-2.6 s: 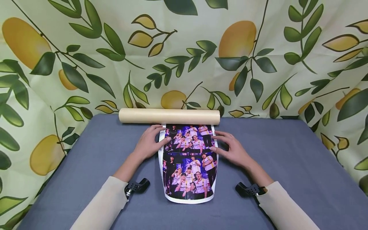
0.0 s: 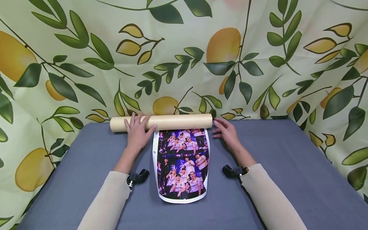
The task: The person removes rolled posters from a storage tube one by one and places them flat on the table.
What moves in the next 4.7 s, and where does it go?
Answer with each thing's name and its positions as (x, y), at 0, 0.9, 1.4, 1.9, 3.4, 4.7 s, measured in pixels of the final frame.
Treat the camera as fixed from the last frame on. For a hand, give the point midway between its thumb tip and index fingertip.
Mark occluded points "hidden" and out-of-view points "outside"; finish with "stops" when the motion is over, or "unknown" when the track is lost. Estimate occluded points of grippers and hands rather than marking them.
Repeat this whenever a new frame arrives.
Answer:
right hand: (217, 120) (211, 125) (212, 126) (212, 126) (256, 125) unknown

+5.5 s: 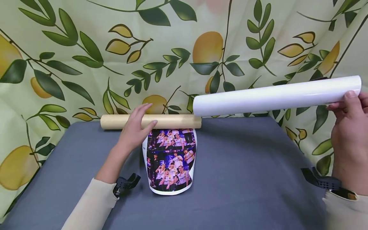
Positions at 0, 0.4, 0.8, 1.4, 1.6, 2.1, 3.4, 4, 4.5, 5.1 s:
red motorcycle poster with white back: hidden (225, 97) (192, 107) (182, 100) (176, 82) (171, 90) (161, 104) (170, 107) (168, 108) (169, 111)
left hand: (154, 114) (173, 121) (166, 118) (158, 113) (155, 112) (164, 116) (163, 112) (155, 112) (147, 111) (147, 109)

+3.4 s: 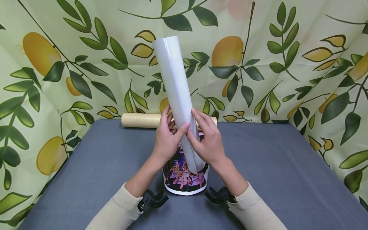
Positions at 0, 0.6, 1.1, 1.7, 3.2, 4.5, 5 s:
red motorcycle poster with white back: (179, 104) (188, 108) (186, 108) (186, 111) (190, 121) (195, 128) (196, 136)
left hand: (181, 112) (174, 112) (166, 111) (166, 109) (150, 107) (161, 119) (161, 119)
right hand: (191, 119) (197, 117) (208, 110) (208, 112) (234, 108) (236, 122) (239, 119)

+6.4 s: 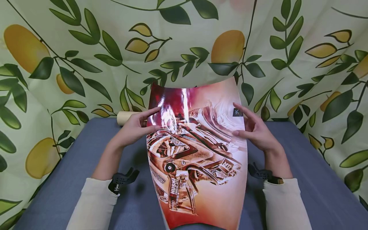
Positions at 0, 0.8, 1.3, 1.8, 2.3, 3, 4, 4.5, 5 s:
red motorcycle poster with white back: (197, 150) (194, 152) (194, 152) (194, 153) (195, 149) (192, 152) (190, 159) (188, 168) (186, 177)
left hand: (159, 117) (158, 117) (157, 117) (156, 117) (156, 117) (159, 117) (161, 125) (162, 138) (159, 147)
right hand: (237, 119) (235, 121) (235, 119) (236, 119) (237, 118) (229, 122) (224, 128) (220, 139) (216, 150)

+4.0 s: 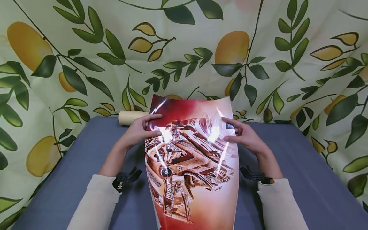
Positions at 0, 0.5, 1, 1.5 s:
red motorcycle poster with white back: (191, 160) (189, 169) (187, 179) (187, 183)
left hand: (163, 125) (164, 138) (161, 147) (159, 150)
right hand: (226, 129) (222, 140) (218, 152) (215, 154)

